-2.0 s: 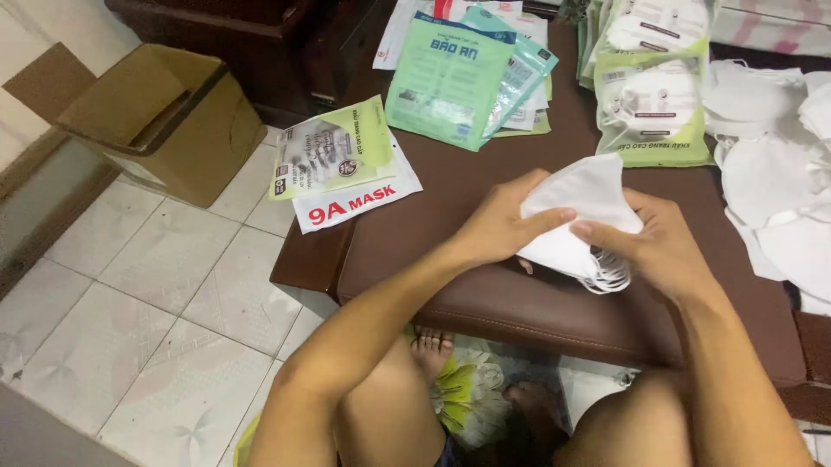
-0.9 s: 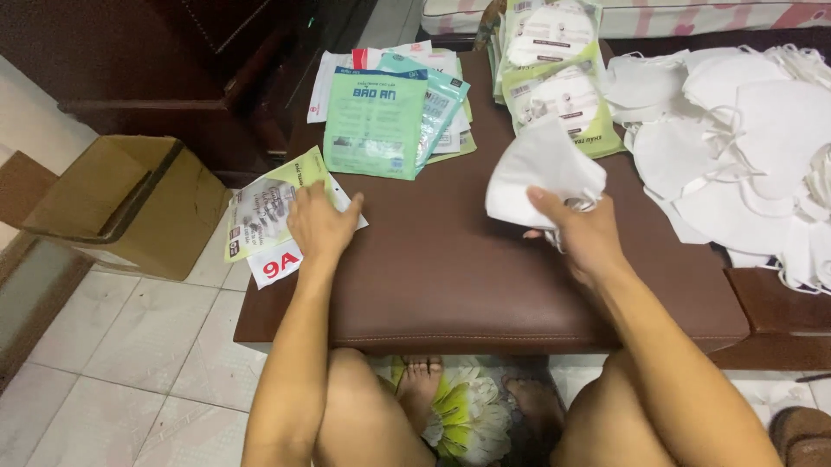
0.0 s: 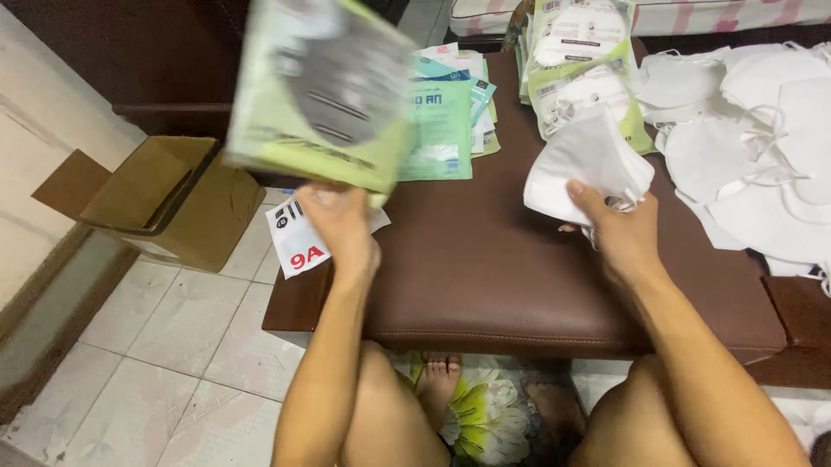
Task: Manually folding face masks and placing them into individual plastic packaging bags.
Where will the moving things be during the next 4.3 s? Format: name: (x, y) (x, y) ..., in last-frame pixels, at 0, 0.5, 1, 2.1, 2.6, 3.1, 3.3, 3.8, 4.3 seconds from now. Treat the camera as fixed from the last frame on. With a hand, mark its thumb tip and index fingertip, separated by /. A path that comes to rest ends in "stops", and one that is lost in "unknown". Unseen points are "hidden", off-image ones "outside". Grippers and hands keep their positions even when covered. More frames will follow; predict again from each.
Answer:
stack of white face masks: (587, 166) (605, 159) (629, 155) (583, 178) (519, 239) (521, 233) (533, 226) (483, 203) (503, 208)
light green mask packaging bag: (322, 91) (503, 215) (509, 234) (489, 216) (451, 179) (450, 179) (463, 185) (486, 198) (532, 221)
left hand: (364, 196)/(332, 183) (454, 275)/(449, 230) (455, 250)/(476, 245) (486, 247)/(486, 248) (466, 225)/(466, 215) (486, 240)/(484, 230) (500, 240)/(502, 235) (520, 262)/(535, 256) (504, 232)/(482, 217)
right hand: (566, 179)/(582, 179) (579, 171)/(597, 166) (607, 160)/(650, 172) (557, 177)/(574, 160) (505, 245)/(508, 223) (498, 235)/(509, 230) (501, 222)/(509, 218) (513, 228)/(513, 225) (532, 241)/(534, 233)

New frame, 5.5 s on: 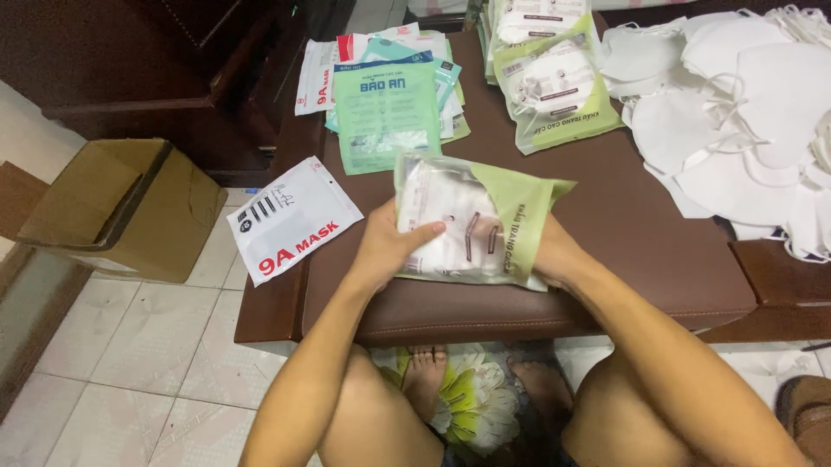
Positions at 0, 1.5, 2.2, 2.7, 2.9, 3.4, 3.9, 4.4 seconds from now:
stack of white face masks: (452, 221) (497, 258) (495, 261) (507, 265) (505, 265) (508, 263) (509, 257) (505, 257)
light green mask packaging bag: (478, 221) (489, 237) (487, 243) (496, 247) (492, 246) (494, 244) stops
left hand: (451, 224)/(435, 210) (431, 210)/(426, 222) (420, 221)/(420, 226) (450, 214)/(448, 209) (446, 216)/(444, 209) (461, 219)/(456, 216) (456, 208)/(454, 213) (441, 213)/(437, 219)
right hand: (494, 210)/(499, 184) (529, 180)/(530, 184) (535, 177)/(532, 188) (517, 184)/(517, 189) (517, 185)/(518, 188) (502, 194)/(513, 180) (528, 189)/(546, 170) (542, 178)/(569, 154)

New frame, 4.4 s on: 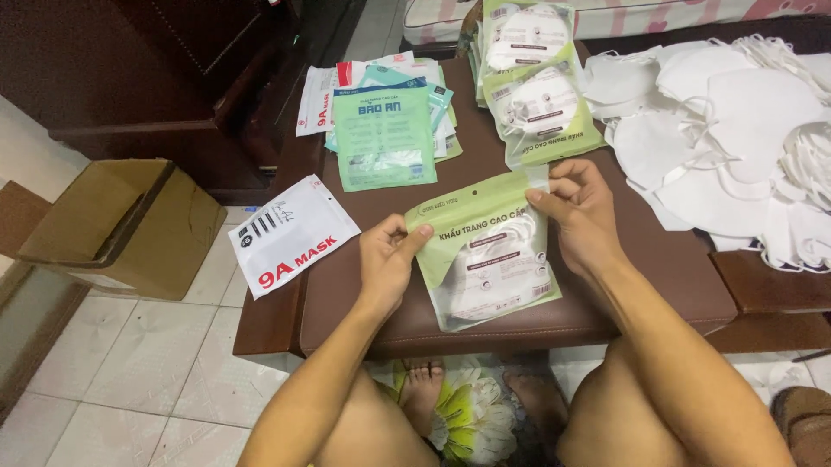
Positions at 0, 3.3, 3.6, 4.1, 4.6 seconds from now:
stack of white face masks: (493, 266) (566, 117) stops
light green mask packaging bag: (484, 249) (562, 106) stops
bunch of white face masks: hidden (761, 134) outside (527, 249) (519, 240)
left hand: (433, 225)/(429, 232) (320, 323)/(306, 266) (484, 309)/(443, 201) (512, 298)/(479, 209) (492, 245)/(494, 225)
right hand: (528, 193)/(552, 171) (777, 138)/(798, 145) outside (568, 230)/(559, 219) (551, 225)/(537, 215)

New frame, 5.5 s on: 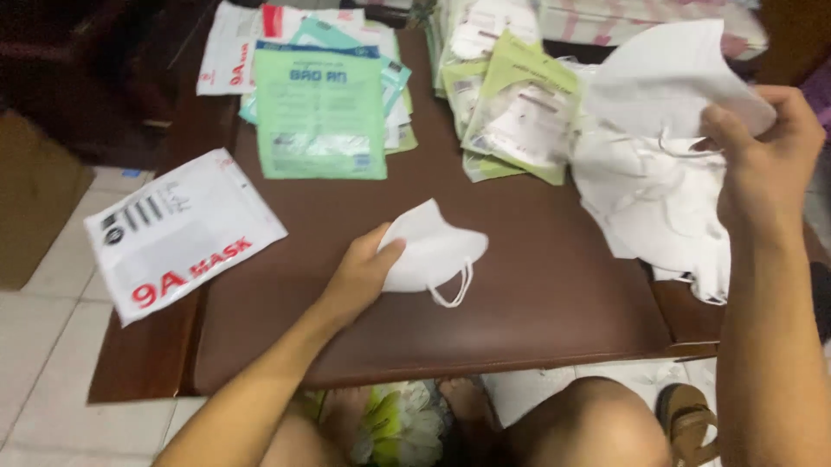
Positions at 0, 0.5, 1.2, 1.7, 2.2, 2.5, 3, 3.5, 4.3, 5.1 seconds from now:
bunch of white face masks: (431, 250) (425, 253) (426, 264) (416, 265) (438, 266) (427, 257) (430, 262) (432, 266) (419, 267) (419, 244)
white face mask: (675, 84) (435, 250) hidden hidden hidden hidden hidden hidden hidden hidden
white face mask: hidden hidden (732, 126) (678, 103) (664, 101) (587, 142) (450, 278) hidden hidden hidden
white face mask: hidden hidden hidden hidden hidden hidden hidden hidden (670, 97) (663, 70)
left hand: (401, 241)/(417, 231) (388, 226)/(402, 211) (422, 272)/(438, 260) (395, 264)/(399, 263) (414, 266)/(422, 255) (401, 257)/(395, 268) (421, 262)/(416, 262) (425, 270)/(444, 258) (394, 265)/(397, 267) (391, 242)/(397, 236)
right hand: (705, 112)/(733, 108) (468, 246)/(473, 237) (444, 275)/(449, 256) (676, 134)/(675, 122) (696, 112)/(722, 111) (619, 173)/(651, 156) (465, 265)/(474, 253) (434, 284)/(449, 223) (653, 125)/(663, 115) (713, 88)/(724, 82)

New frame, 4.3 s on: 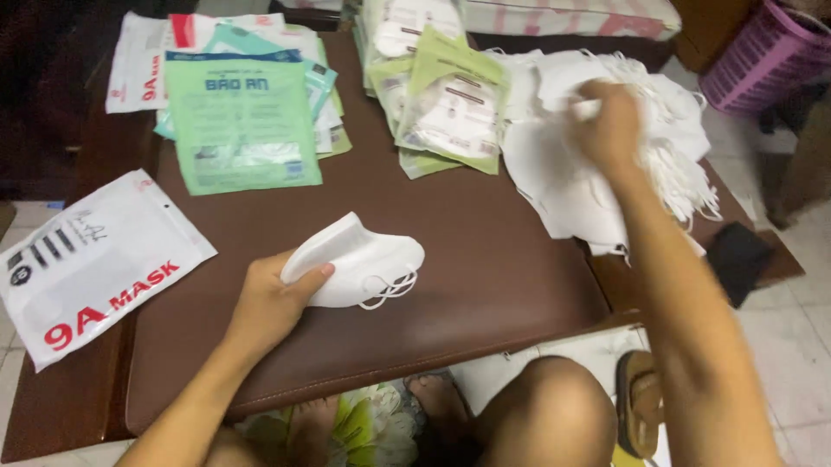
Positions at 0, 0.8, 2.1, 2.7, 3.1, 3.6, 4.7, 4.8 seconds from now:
bunch of white face masks: (353, 266) (351, 243) (368, 264) (355, 257) (330, 259) (356, 257) (361, 266) (361, 259)
white face mask: (574, 82) (562, 57) hidden hidden hidden hidden hidden hidden
white face mask: hidden hidden (577, 85) (508, 114) (358, 258) hidden hidden hidden
left hand: (327, 267)/(332, 269) (322, 244)/(330, 238) (347, 261)/(362, 242) (332, 252)/(349, 236) (300, 239)/(338, 247) (321, 281)/(340, 235) (345, 281)/(353, 238) (345, 274)/(352, 239)
right hand: (563, 109)/(571, 98) (605, 70)/(614, 65) (603, 110)/(606, 97) (539, 111)/(536, 100) (378, 289)/(366, 284) (388, 274)/(395, 234) (370, 285)/(367, 215) (373, 274)/(376, 206)

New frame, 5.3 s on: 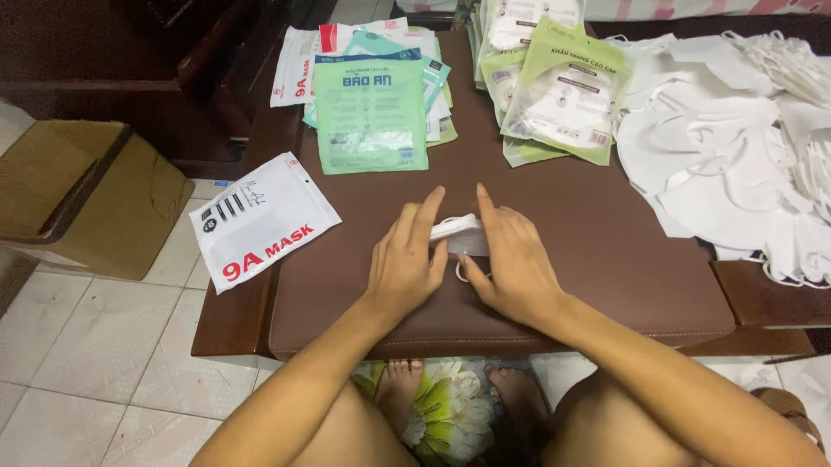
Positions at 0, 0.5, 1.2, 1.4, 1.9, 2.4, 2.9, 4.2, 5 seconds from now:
bunch of white face masks: (458, 235) (450, 234) (455, 233) (455, 229) (457, 231) (456, 231) (457, 232) (463, 266) (446, 253)
left hand: (440, 245)/(441, 190) (433, 241)/(446, 189) (429, 238)/(449, 193) (430, 235)/(456, 213) (431, 226)/(440, 232) (435, 227)/(439, 236) (436, 228)/(438, 239) (442, 263)/(441, 277) (427, 251)/(432, 258)
right hand: (464, 258)/(481, 189) (455, 264)/(462, 200) (460, 259)/(462, 200) (465, 255)/(470, 196) (468, 255)/(473, 196) (469, 256)/(472, 198) (468, 257)/(472, 198) (584, 172)/(585, 169) (745, 82)/(739, 80)

